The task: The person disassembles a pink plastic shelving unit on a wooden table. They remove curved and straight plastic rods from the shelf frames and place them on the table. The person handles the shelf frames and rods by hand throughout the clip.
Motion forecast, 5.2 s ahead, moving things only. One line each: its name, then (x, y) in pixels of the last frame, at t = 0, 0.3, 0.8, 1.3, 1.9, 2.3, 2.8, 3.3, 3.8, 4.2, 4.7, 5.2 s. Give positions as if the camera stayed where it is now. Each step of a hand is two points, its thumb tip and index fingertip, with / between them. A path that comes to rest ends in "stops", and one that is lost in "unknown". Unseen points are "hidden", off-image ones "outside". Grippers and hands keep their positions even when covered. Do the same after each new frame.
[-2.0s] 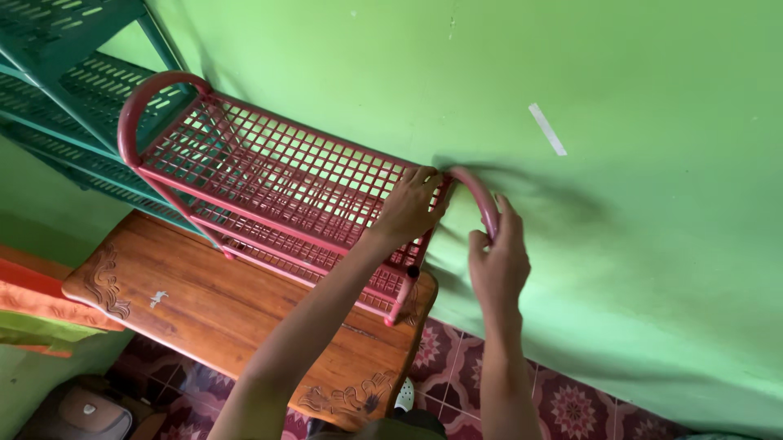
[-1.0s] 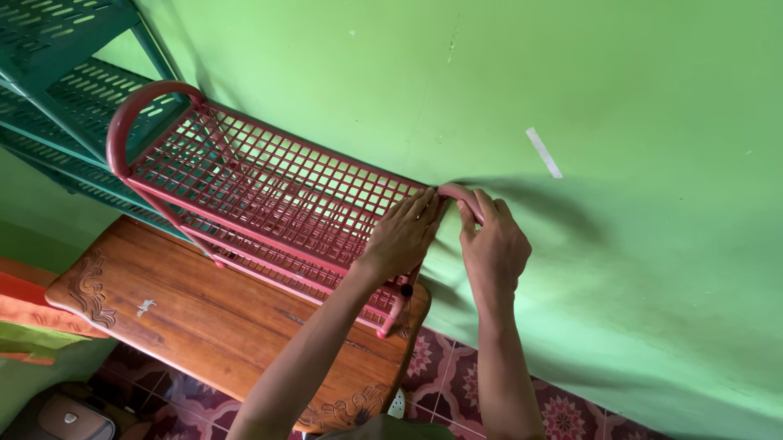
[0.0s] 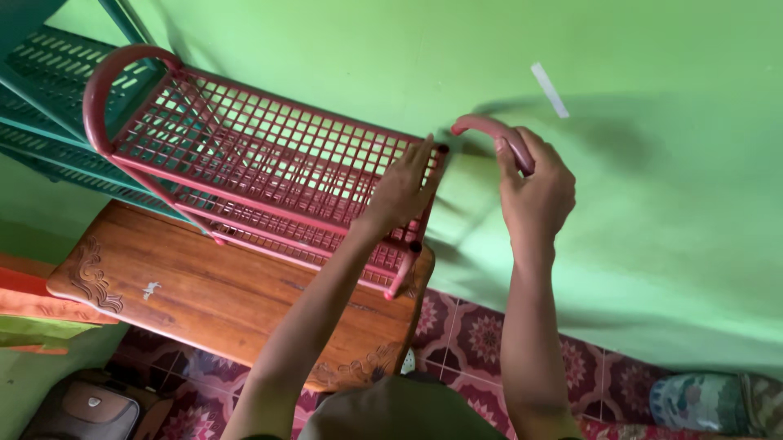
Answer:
pink curved plastic handle: (504, 133) (483, 208) (400, 244) (301, 294) (174, 313) (97, 279) (88, 230) (93, 200) (97, 186) (86, 181) stops
left hand: (442, 170)/(429, 134) (437, 197)/(432, 198) (346, 244)/(357, 238) (244, 321)/(258, 319) (129, 371)/(137, 358) (48, 334)/(48, 323) (37, 276)/(39, 269) (52, 236)/(41, 220) (75, 222)/(61, 199) (67, 211)/(48, 184) (62, 189)/(68, 174) (78, 138)/(93, 114)
right hand: (502, 145)/(514, 137) (468, 204)/(469, 196) (432, 295)/(427, 278) (361, 329)/(348, 335) (248, 328)/(243, 333) (170, 304)/(181, 294) (158, 266)/(161, 258) (140, 243)/(153, 236) (132, 226)/(143, 221) (114, 214)/(130, 209) (110, 208)/(119, 213) (36, 115)/(47, 99)

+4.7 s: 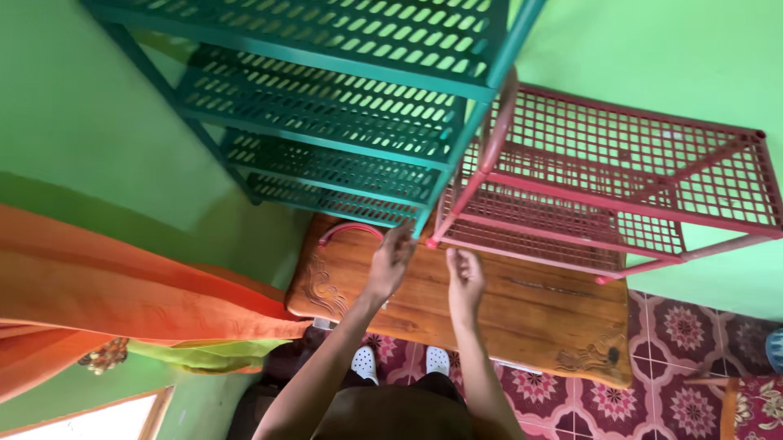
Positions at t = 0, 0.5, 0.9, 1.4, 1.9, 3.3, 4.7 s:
pink curved plastic handle: (503, 120) (503, 120) (488, 142) (481, 155) (484, 152) (483, 136) (550, 155)
pink mesh shelf panel: (624, 156) (624, 156) (624, 156) (624, 156) (603, 173) stops
pink plastic rack frame: (563, 208) (563, 208) (563, 208) (563, 208) (562, 220) (555, 223) (556, 218)
left hand: (412, 243)/(408, 228) (487, 195)/(476, 169) (481, 210)/(474, 192) (477, 226)/(469, 207) (480, 231)/(472, 209) (478, 225)/(476, 211) (482, 181)/(475, 162)
right hand: (451, 253)/(450, 256) (507, 181)/(512, 165) (476, 197)/(485, 186) (473, 207)/(472, 204) (474, 205)/(473, 201) (477, 176)/(480, 184) (589, 203)/(579, 184)

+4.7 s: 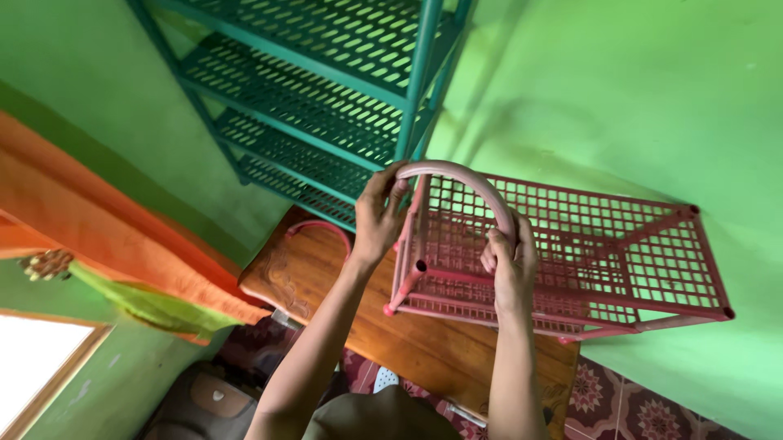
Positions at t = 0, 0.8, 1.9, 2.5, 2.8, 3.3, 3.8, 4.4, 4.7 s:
pink curved plastic handle: (467, 176) (290, 205) (318, 211) (320, 205) (321, 208) (325, 204) (319, 211) stops
left hand: (402, 183)/(404, 165) (233, 226)/(230, 216) (287, 207)/(287, 199) (286, 212)/(284, 202) (289, 218)/(289, 203) (294, 213)/(293, 201) (281, 224)/(281, 222) (317, 271)/(315, 273) (362, 276)/(367, 266)
right hand: (494, 231)/(494, 214) (317, 261)/(334, 243) (330, 253)/(348, 241) (339, 241)/(351, 234) (337, 240)/(344, 236) (341, 238)/(346, 234) (333, 246)/(342, 248) (342, 285)/(343, 292) (391, 287)/(392, 290)

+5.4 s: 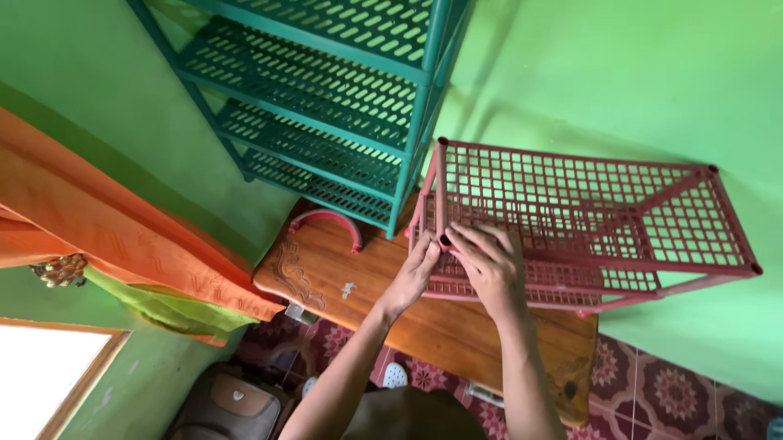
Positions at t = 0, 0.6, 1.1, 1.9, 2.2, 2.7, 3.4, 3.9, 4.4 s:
pink mesh shelf panel: (587, 208) (587, 208) (580, 220) (586, 235) (585, 233) (576, 217) (578, 211) (581, 234) (612, 264)
pink plastic rack frame: (538, 251) (538, 251) (531, 257) (534, 266) (535, 269) (524, 254) (530, 252) (526, 260) (541, 292)
left hand: (435, 247)/(449, 242) (406, 219)/(420, 215) (422, 178)/(423, 156) (429, 171)/(434, 188) (424, 165)/(433, 166) (425, 277)/(435, 282) (431, 275)/(444, 277) (442, 295)/(443, 285) (467, 331)/(443, 318)
right hand: (450, 251)/(449, 229) (437, 248)/(442, 229) (435, 167)/(447, 151) (442, 170)/(449, 164) (442, 161)/(458, 168) (449, 167)/(435, 149) (511, 272)/(497, 235) (502, 278)/(494, 252) (562, 327)/(584, 306)

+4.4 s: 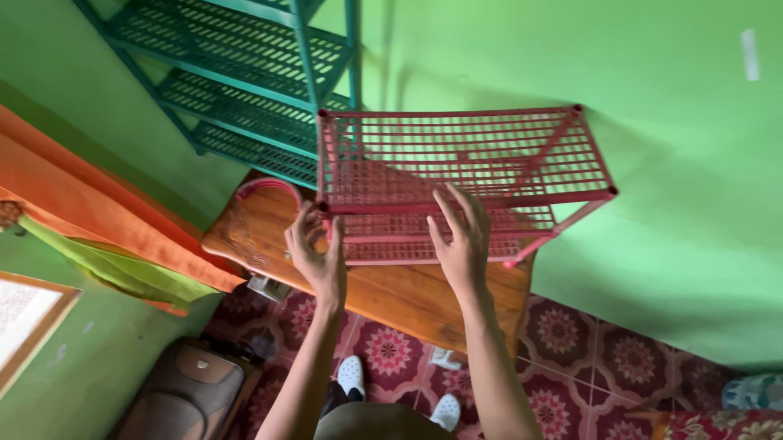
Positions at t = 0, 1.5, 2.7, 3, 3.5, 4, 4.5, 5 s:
pink mesh shelf panel: (462, 156) (454, 165) (494, 178) (528, 188) (484, 194) (480, 193) (474, 195) (489, 195)
left hand: (338, 223)/(315, 211) (592, 213)/(589, 209) (613, 211)/(587, 211) (598, 212)/(594, 255) (609, 160)/(575, 123) (606, 155)/(578, 131) (604, 151)/(571, 129) (592, 144)/(574, 126)
right hand: (427, 221)/(438, 195) (594, 168)/(569, 173) (594, 167)/(575, 176) (599, 161)/(582, 162) (577, 151)/(569, 131) (564, 155)/(565, 134) (553, 154)/(561, 133) (612, 179)/(589, 175)

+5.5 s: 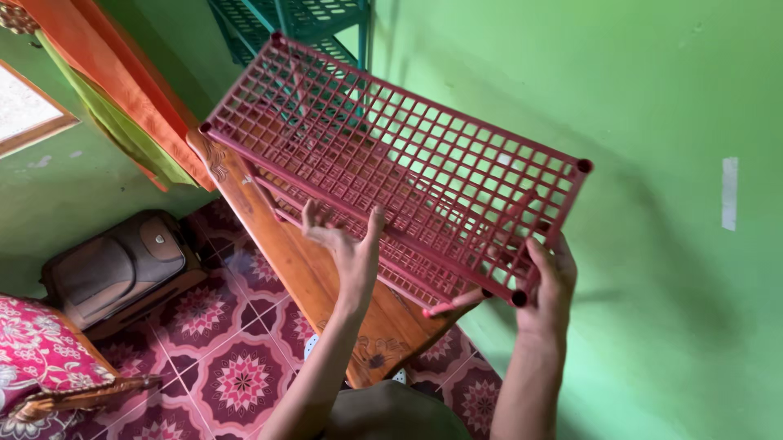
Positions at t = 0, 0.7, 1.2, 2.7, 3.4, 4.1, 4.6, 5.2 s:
pink mesh shelf panel: (391, 165) (295, 94) (187, 153) (187, 109) (212, 63) (226, 73) stops
left hand: (381, 211)/(315, 199) (270, 167)/(275, 151) (172, 216)/(181, 210) (164, 134)/(171, 127) (203, 105)/(209, 98) (225, 112)/(220, 106) (222, 105)/(223, 98) (215, 111)/(215, 113)
right hand: (532, 240)/(529, 219) (404, 258)/(418, 244) (297, 302)/(338, 288) (226, 200)/(256, 196) (244, 140)/(276, 133) (252, 142)/(277, 131) (246, 143)/(273, 130) (248, 133)/(258, 136)

